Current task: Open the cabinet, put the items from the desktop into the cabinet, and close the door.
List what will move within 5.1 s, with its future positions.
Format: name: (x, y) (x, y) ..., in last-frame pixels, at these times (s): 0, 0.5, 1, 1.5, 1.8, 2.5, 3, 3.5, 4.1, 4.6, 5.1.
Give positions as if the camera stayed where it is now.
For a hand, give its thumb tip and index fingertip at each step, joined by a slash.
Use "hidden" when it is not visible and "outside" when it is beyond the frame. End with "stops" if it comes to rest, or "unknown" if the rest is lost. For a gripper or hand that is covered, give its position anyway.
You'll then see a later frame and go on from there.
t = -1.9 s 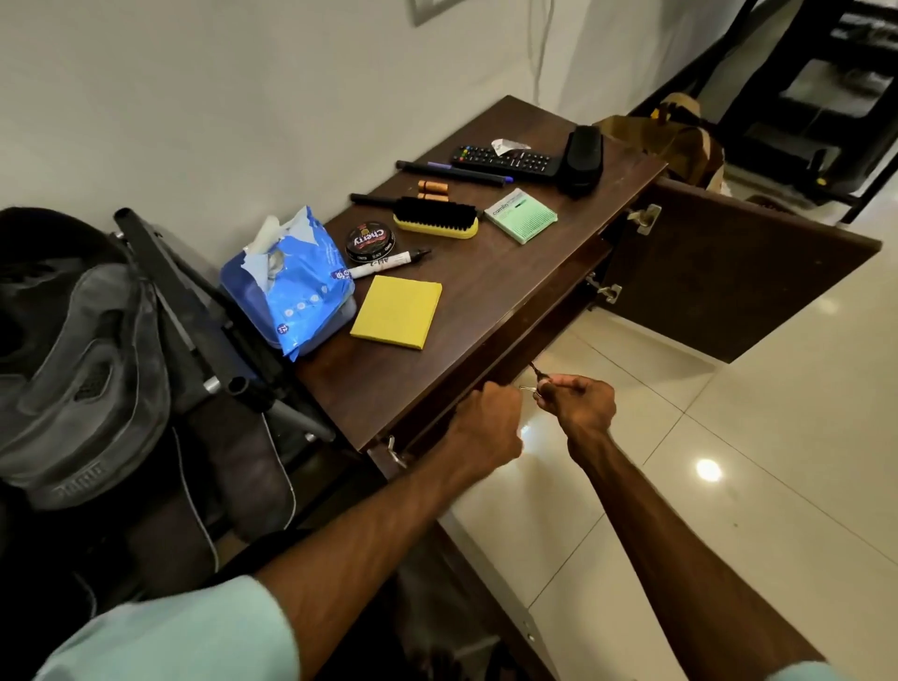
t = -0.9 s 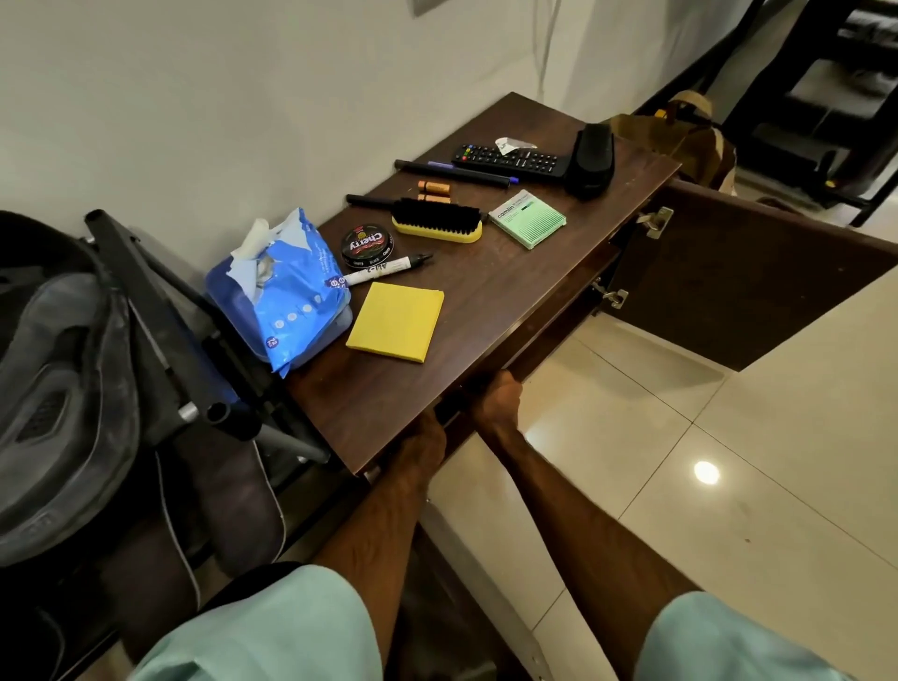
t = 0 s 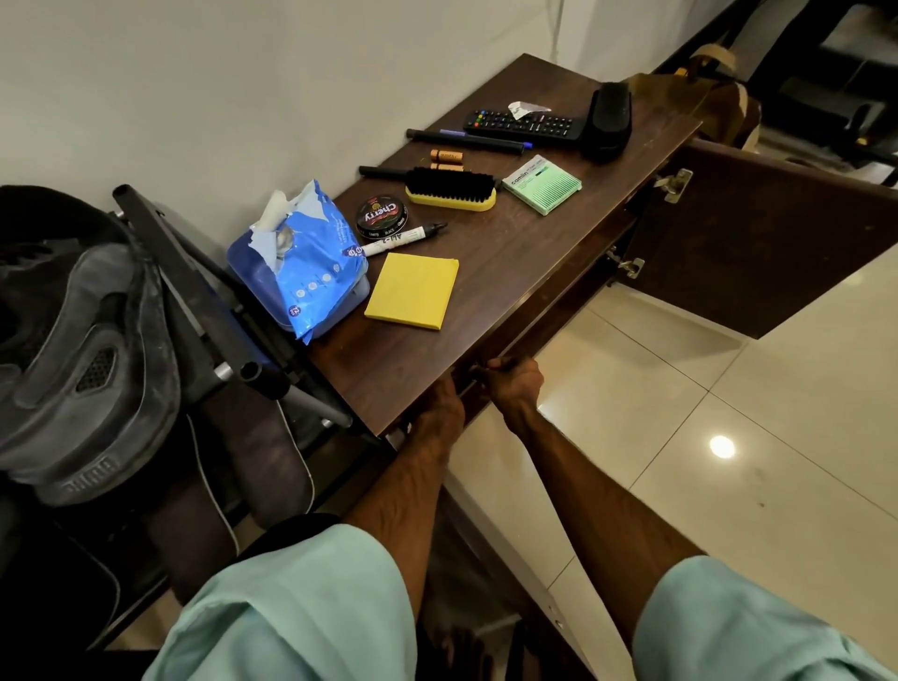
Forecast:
yellow sticky note pad: (413, 291) (413, 291) (413, 291) (423, 295) (441, 292) (544, 338) (546, 373) (525, 331) (510, 346) (506, 346) (497, 346)
small green and white box: (542, 184) (542, 184) (542, 184) (542, 184) (542, 184) (550, 196) (623, 323) (591, 333) (561, 297) (539, 312) (529, 312)
left hand: (437, 413)/(438, 389) (506, 422)/(494, 399) (450, 329)/(429, 305) (427, 322)/(365, 293) (440, 305)/(406, 306) (519, 345)/(524, 348) (545, 412)/(536, 388) (532, 360)/(533, 355) (518, 379)/(522, 373) (504, 368)/(519, 368) (494, 370)/(505, 368)
right hand: (476, 367)/(488, 372) (520, 390)/(516, 390) (462, 286)/(476, 265) (427, 307)/(442, 293) (465, 286)/(462, 272) (532, 213)/(594, 191) (619, 338)/(653, 325) (589, 346)/(618, 336) (565, 312)/(584, 288) (540, 325)/(563, 310) (536, 317)/(547, 314)

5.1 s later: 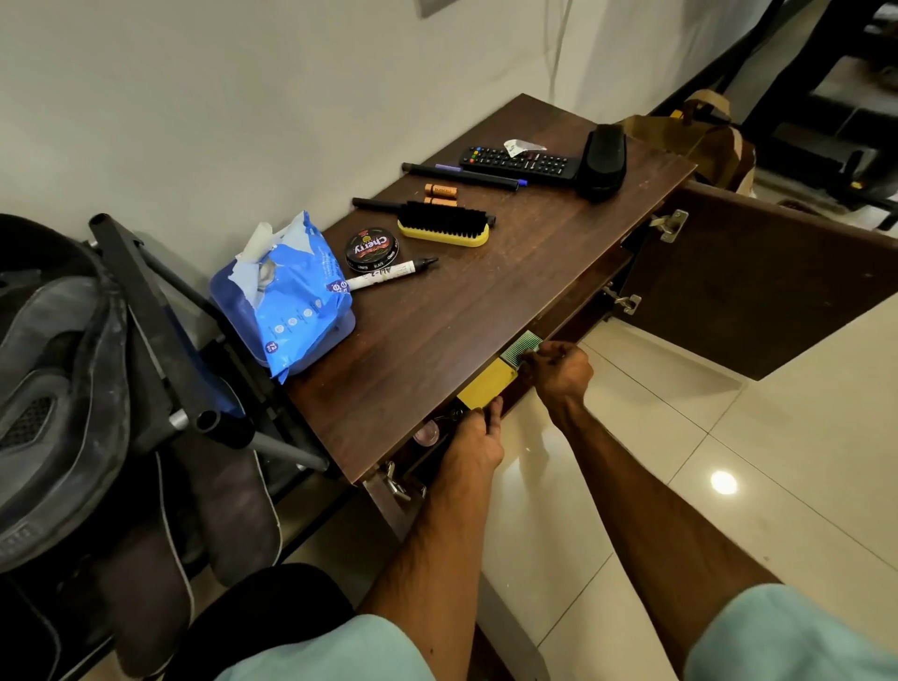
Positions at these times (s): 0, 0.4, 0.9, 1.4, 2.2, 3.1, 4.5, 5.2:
yellow shoe brush with black bristles: (443, 223) (443, 223) (443, 223) (440, 233) (486, 296) (447, 279) (440, 273) (474, 284)
black stick: (384, 206) (384, 206) (384, 206) (384, 206) (457, 241) (470, 222) (444, 180) (586, 225)
black stick: (459, 175) (459, 175) (459, 175) (459, 175) (459, 175) (459, 175) (458, 174) (598, 225)
left hand: (484, 409)/(496, 406) (547, 394)/(531, 392) (450, 313)/(465, 291) (447, 327)/(457, 308) (526, 322)/(479, 262) (474, 316)/(446, 271) (472, 288)/(436, 270) (495, 306)/(455, 309)
right hand: (528, 354)/(540, 351) (558, 356)/(555, 354) (469, 267)/(489, 236) (451, 250)/(466, 220) (520, 287)/(516, 285) (504, 254)/(509, 238) (482, 200)/(499, 182) (609, 282)/(605, 307)

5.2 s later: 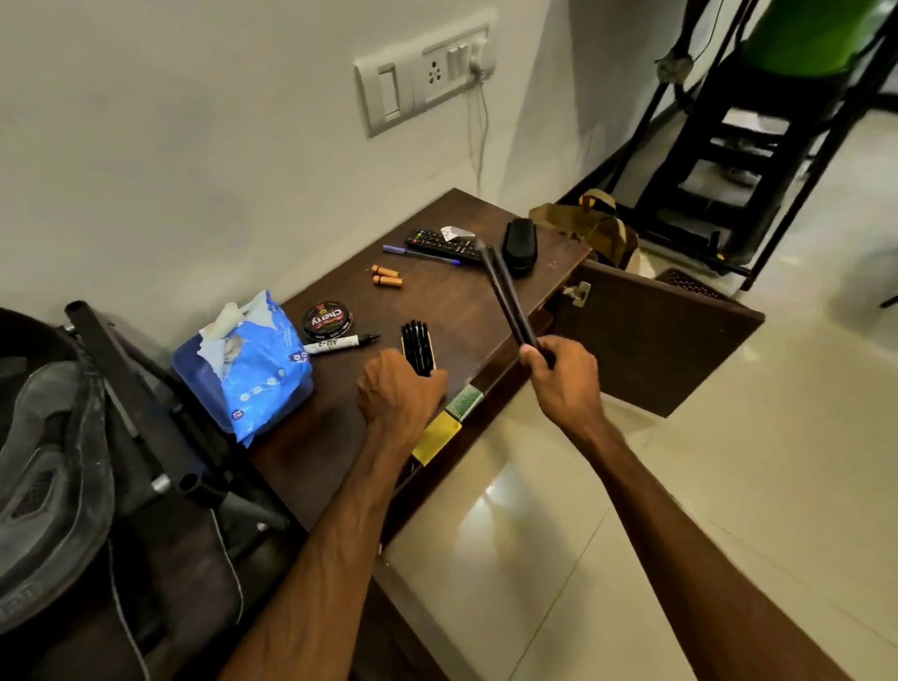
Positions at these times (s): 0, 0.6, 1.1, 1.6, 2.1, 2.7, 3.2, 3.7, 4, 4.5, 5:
yellow shoe brush with black bristles: (418, 351) (504, 381) (524, 388) (502, 383) (491, 377) stops
black stick: (505, 302) (578, 375) (567, 380) (545, 360) (515, 358) hidden hidden hidden hidden hidden hidden
black stick: (515, 300) (587, 376) (575, 382) (552, 360) (522, 354) hidden hidden hidden hidden hidden hidden
black glasses case: (519, 246) (519, 246) (519, 246) (519, 246) (519, 246) (519, 246) (519, 246) (519, 246) (519, 246) (518, 240) (552, 264)
left hand: (437, 368)/(403, 372) (514, 415)/(485, 417) (547, 396)/(530, 408) (532, 394)/(539, 394) (509, 399)/(508, 393) (522, 409)/(514, 394) (529, 411)/(527, 401) (528, 402)/(536, 398) (550, 371)/(565, 371) (477, 331)/(486, 308) (504, 330)/(510, 309)
right hand: (527, 345)/(525, 366) (584, 416)/(571, 423) (571, 417)/(561, 423) (557, 397)/(550, 408) (526, 369)/(529, 379) (513, 360)/(520, 344) (517, 348)/(522, 342) (544, 386)/(538, 368) (566, 358)/(556, 346) (509, 244)/(527, 226) (544, 270)/(563, 251)

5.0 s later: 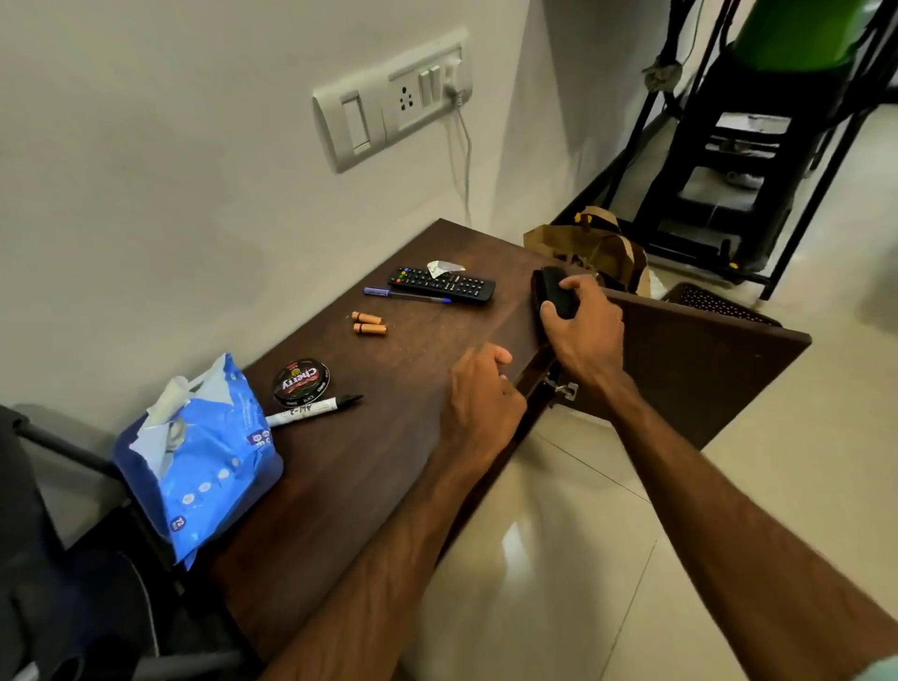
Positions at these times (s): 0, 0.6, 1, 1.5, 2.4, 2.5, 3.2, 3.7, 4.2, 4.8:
black glasses case: (553, 295) (549, 383) (532, 371) hidden hidden hidden hidden hidden hidden hidden
black remote control: (442, 285) (442, 285) (442, 285) (442, 285) (465, 285) (461, 287) (563, 321) (611, 409) (560, 359) (546, 357)
blue ballpoint pen: (407, 295) (407, 295) (407, 295) (407, 295) (407, 295) (422, 298) (498, 252) (575, 480) (552, 424) (546, 418)
left hand: (504, 380)/(509, 354) (539, 465)/(524, 409) (545, 458)/(530, 403) (536, 396)/(532, 363) (401, 317)/(407, 296) (406, 304)/(405, 279) (498, 270)/(492, 263) (575, 475)/(594, 474) (561, 439)/(570, 431) (550, 419)/(556, 417)
right hand: (545, 304)/(564, 281) (544, 393)/(558, 368) (528, 371)/(534, 360) (564, 371)/(560, 359) (482, 305)/(491, 292) (483, 310)/(491, 296) (586, 362)/(593, 349) (630, 442)/(633, 433) (567, 382)/(573, 362) (568, 394)/(564, 388)

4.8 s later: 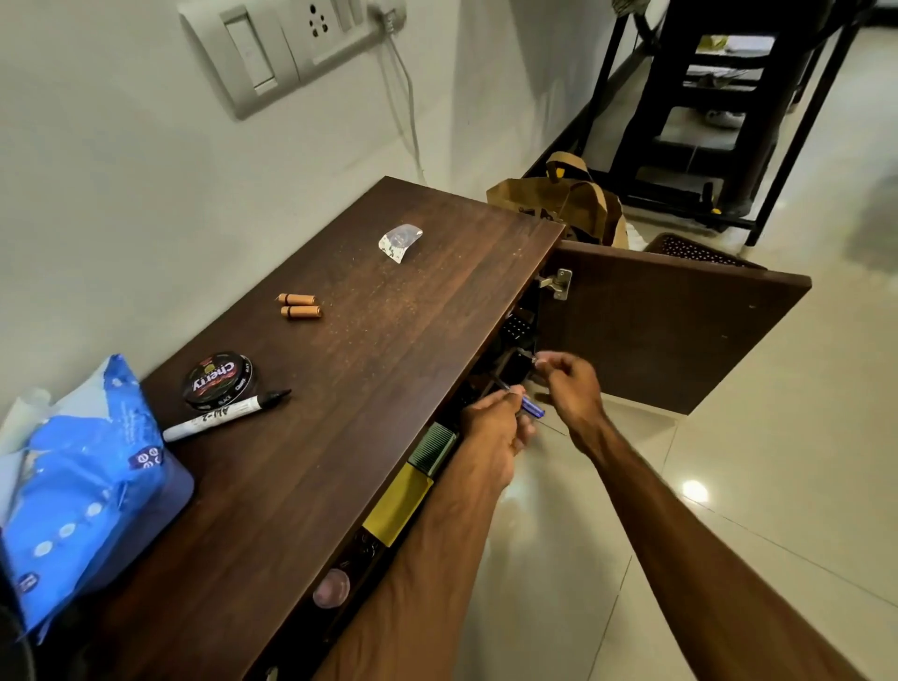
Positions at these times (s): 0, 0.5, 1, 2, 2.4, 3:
blue ballpoint pen: (516, 396) (509, 388) (484, 385) hidden hidden hidden
white marker with black cap: (224, 416) (224, 416) (224, 416) (224, 416) (241, 425) (151, 475)
left hand: (521, 397)/(527, 394) (515, 408)/(519, 413) (500, 439)/(512, 437) (194, 580)/(213, 567) (197, 542)/(209, 524) (165, 482)/(212, 492)
right hand: (542, 366)/(537, 359) (529, 402)/(527, 398) (490, 386)/(493, 381) (264, 456)/(268, 420) (279, 432)/(287, 437) (241, 422)/(237, 376)

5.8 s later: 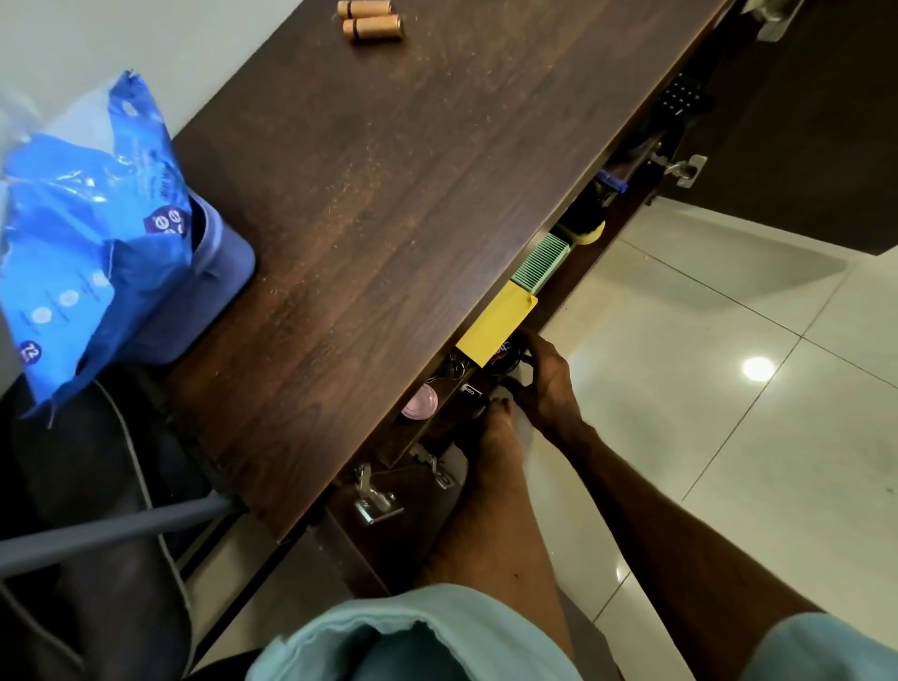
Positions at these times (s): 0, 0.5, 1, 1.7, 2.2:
pair of orange batteries: (369, 20) (369, 20) (369, 20) (385, 49) (398, 72)
small silver foil packet: outside outside outside outside (514, 84)

